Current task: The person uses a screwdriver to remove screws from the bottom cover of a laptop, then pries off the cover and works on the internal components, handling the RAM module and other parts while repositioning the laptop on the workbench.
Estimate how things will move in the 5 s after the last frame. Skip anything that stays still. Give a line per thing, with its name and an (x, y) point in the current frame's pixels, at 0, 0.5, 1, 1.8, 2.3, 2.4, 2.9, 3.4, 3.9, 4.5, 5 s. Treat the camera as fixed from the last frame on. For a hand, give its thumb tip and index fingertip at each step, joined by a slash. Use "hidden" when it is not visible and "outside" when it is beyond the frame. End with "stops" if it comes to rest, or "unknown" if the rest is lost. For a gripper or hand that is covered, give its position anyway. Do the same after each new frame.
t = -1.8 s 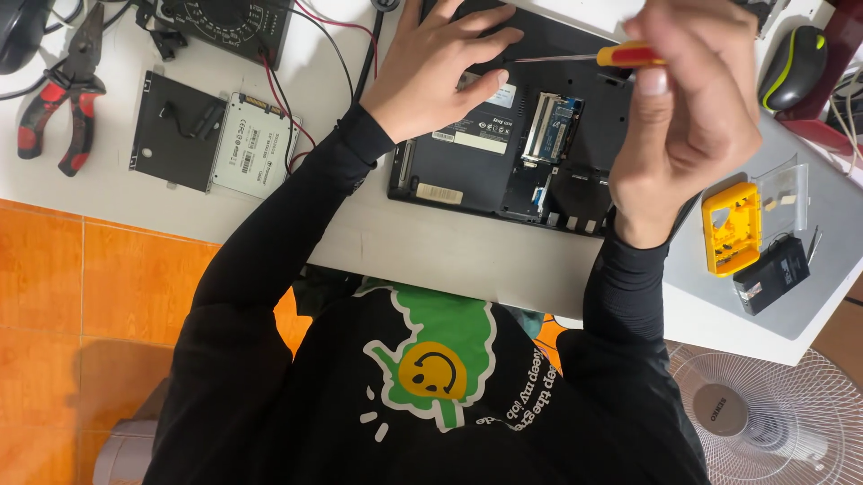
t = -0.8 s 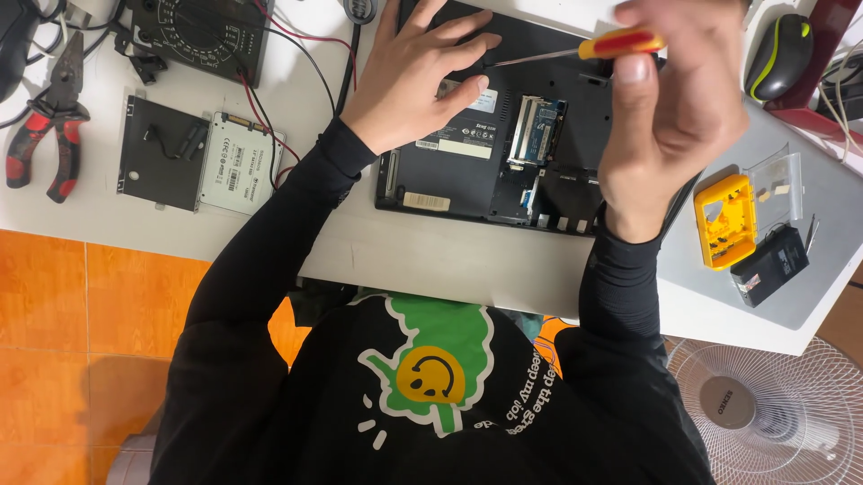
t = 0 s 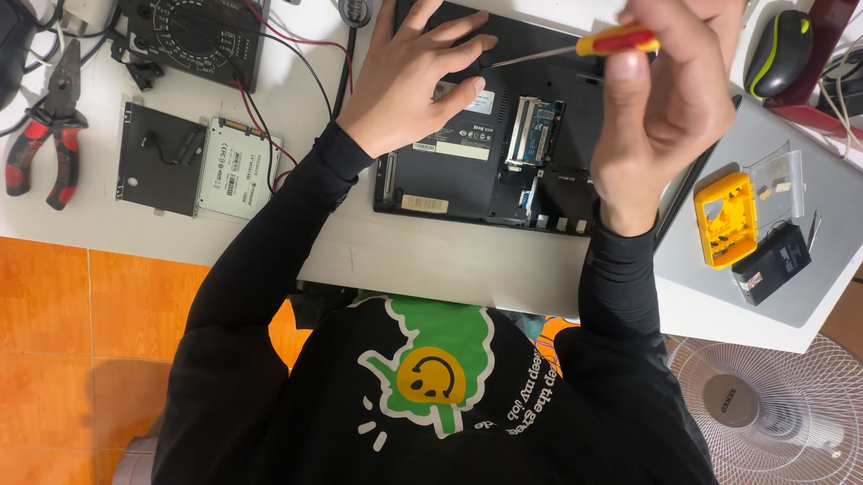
black laptop: (520, 121) (520, 121) (520, 121) (520, 121) (520, 121) (520, 121) (520, 121) (540, 122) (551, 139) (545, 151) (540, 175)
yellow and red screwdriver: (588, 46) (593, 33) (584, 46) (607, 32) (593, 34) (598, 23) (774, 109) (673, 159) stops
left hand: (472, 80)/(482, 45) (472, 80)/(482, 43) (472, 80)/(487, 40) (471, 80)/(481, 44) (468, 79)/(484, 40) (467, 79)/(484, 40) (456, 34)/outside (445, 69)/(379, 16) (452, 126)/(460, 105) (474, 110)/(448, 36) (472, 203)/(467, 149)
right hand: (605, 48)/outside (610, 38)/outside (587, 58)/(623, 19) (625, 45)/(647, 1) (652, 34)/outside (633, 39)/(648, 6) (796, 133)/(814, 123) (604, 176)/(618, 148) (617, 172)/(630, 144) (617, 189)/(635, 159) (608, 187)/(617, 155)

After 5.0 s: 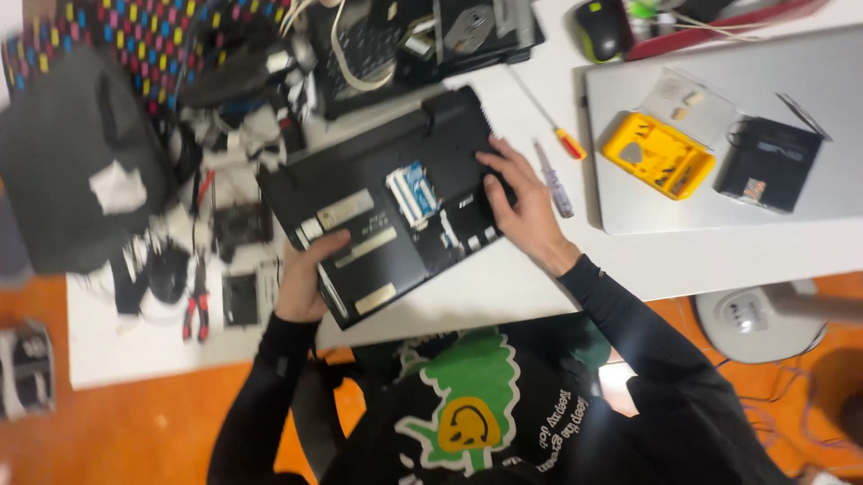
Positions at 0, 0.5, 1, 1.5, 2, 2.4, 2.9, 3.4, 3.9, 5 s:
black laptop: (394, 202) (348, 158) (389, 189) (401, 200) (406, 178) (405, 174) (413, 172) (393, 185) (418, 167) (423, 193)
left hand: (343, 236)/(335, 210) (348, 242)/(306, 191) (405, 257)/(452, 234) (407, 272)/(463, 248) (430, 278)/(441, 268) (435, 271)/(433, 259) (420, 259)/(412, 235) (347, 239)/(314, 197) (339, 176)/(322, 147) (340, 163)/(318, 158)
right hand: (489, 185)/(478, 161) (463, 171)/(452, 145) (460, 196)/(420, 174) (468, 204)/(436, 184) (469, 205)/(442, 186) (461, 208)/(439, 184) (483, 179)/(444, 154) (504, 143)/(504, 111) (509, 152)/(528, 123) (578, 145)/(591, 128)

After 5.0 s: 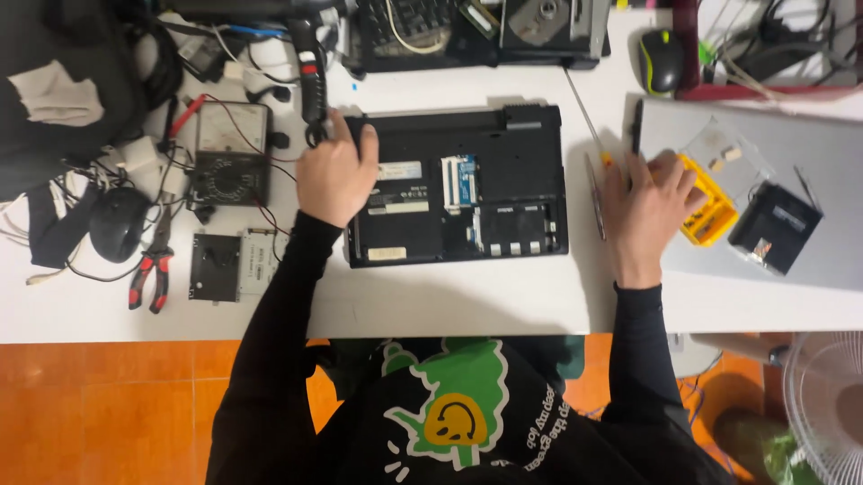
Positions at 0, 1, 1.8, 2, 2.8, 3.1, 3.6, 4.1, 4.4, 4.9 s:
yellow and red screwdriver: (605, 158) (485, 62) (368, 110) (369, 110) (347, 136) (328, 124) (311, 146) (310, 137) (325, 143) (326, 147)
left hand: (367, 128)/(331, 113) (400, 200)/(361, 119) (404, 195)/(359, 111) (403, 194)/(359, 111) (393, 199)/(358, 119) (388, 207)/(364, 168) (367, 178)/(355, 155) (358, 181)/(353, 161) stops
right hand: (615, 173)/(631, 159) (503, 52)/outside (367, 100)/(367, 73) (367, 102)/(368, 78) (328, 160)/(322, 115) (329, 133)/(306, 118) (339, 158)/(278, 145) (330, 144)/(284, 132) (317, 163)/(289, 140) (323, 161)/(290, 137)

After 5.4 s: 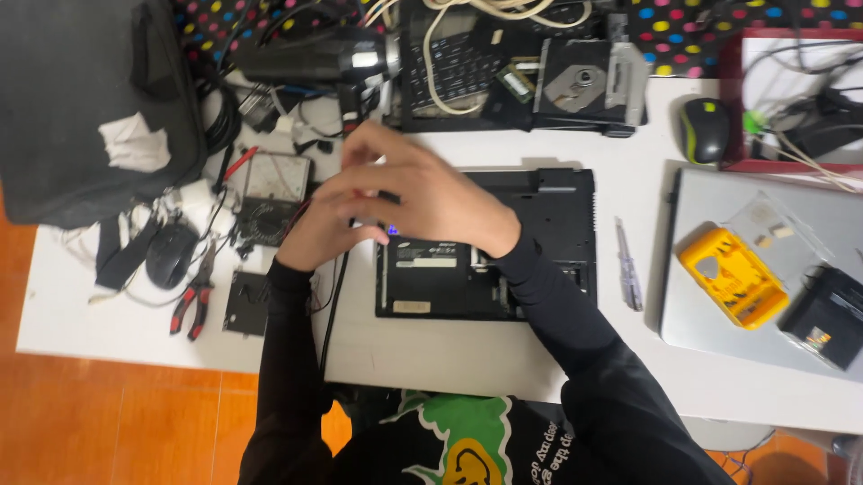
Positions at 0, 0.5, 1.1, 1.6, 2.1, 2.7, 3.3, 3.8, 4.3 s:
left hand: (386, 244)/(382, 217) (383, 242)/(385, 194) (385, 242)/(378, 192) (384, 237)/(378, 190) (386, 239)/(384, 198) (386, 226)/(382, 198) (388, 221)/(383, 202) (385, 225)/(383, 209) (390, 232)/(389, 208)
right hand: (346, 204)/(323, 192) (348, 199)/(323, 184) (370, 189)/(325, 170) (355, 200)/(327, 179) (351, 198)/(325, 172) (354, 187)/(327, 174) (351, 205)/(340, 177) (349, 218)/(328, 184) (355, 202)/(326, 182)

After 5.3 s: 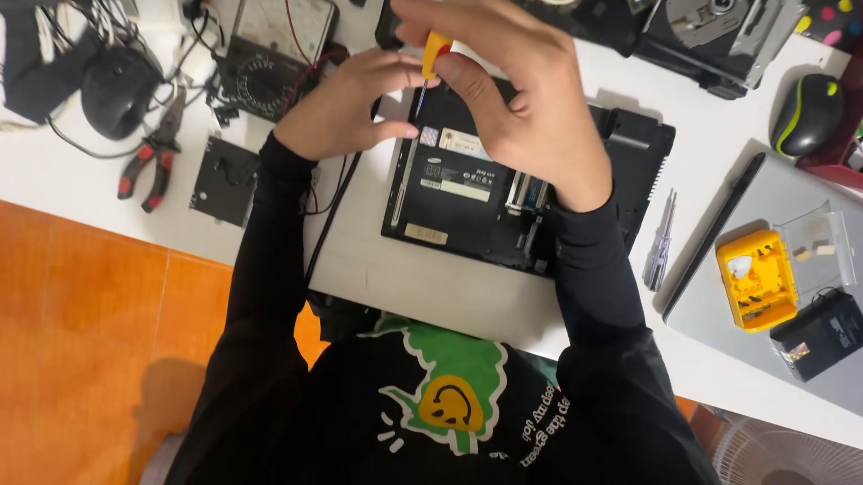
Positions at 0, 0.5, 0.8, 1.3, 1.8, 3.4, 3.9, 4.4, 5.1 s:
yellow and red screwdriver: (430, 67) (433, 58) (435, 53) (451, 40) (498, 18) hidden hidden hidden outside
left hand: (416, 139)/(431, 86) (418, 139)/(436, 87) (418, 138)/(435, 87) (413, 138)/(412, 110) (423, 120)/(421, 106) (733, 205)/(740, 203) (644, 279)/(683, 252) (598, 282)/(630, 247) (606, 286)/(632, 219)
right hand: (450, 64)/(418, 20) (456, 49)/(429, 16) (453, 38)/(438, 21) (473, 23)/outside (509, 17)/outside unknown

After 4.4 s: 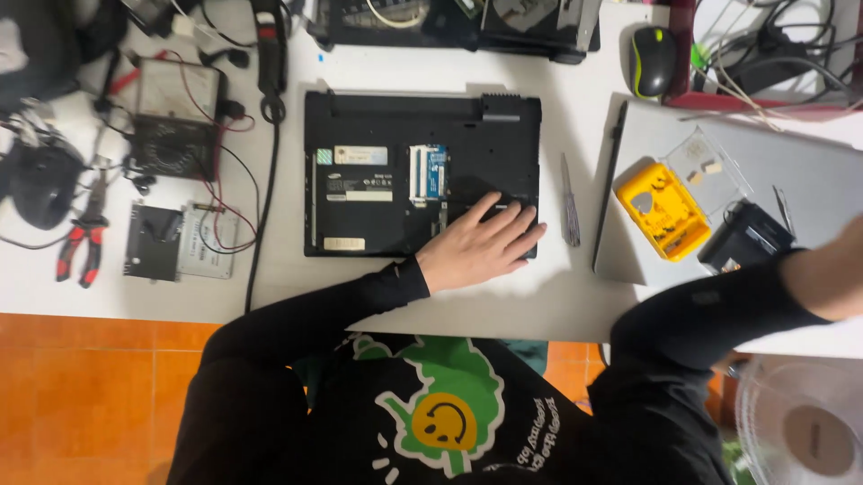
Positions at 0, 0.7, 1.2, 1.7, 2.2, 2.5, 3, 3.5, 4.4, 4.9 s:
yellow and red screwdriver: hidden (715, 32) (565, 59) (542, 72) (538, 102) (523, 122) (525, 119) (541, 103) (543, 90) (551, 66)
left hand: (525, 263)/(539, 222) (529, 264)/(528, 196) stops
right hand: (827, 149)/outside (740, 28)/outside (548, 70)/(574, 35) (523, 82)/(542, 55) (524, 114)/(527, 91) (518, 123)/(508, 111) (503, 135)/(500, 112) (521, 121)/(524, 88) (519, 108)/(533, 80) (533, 75)/(543, 60)

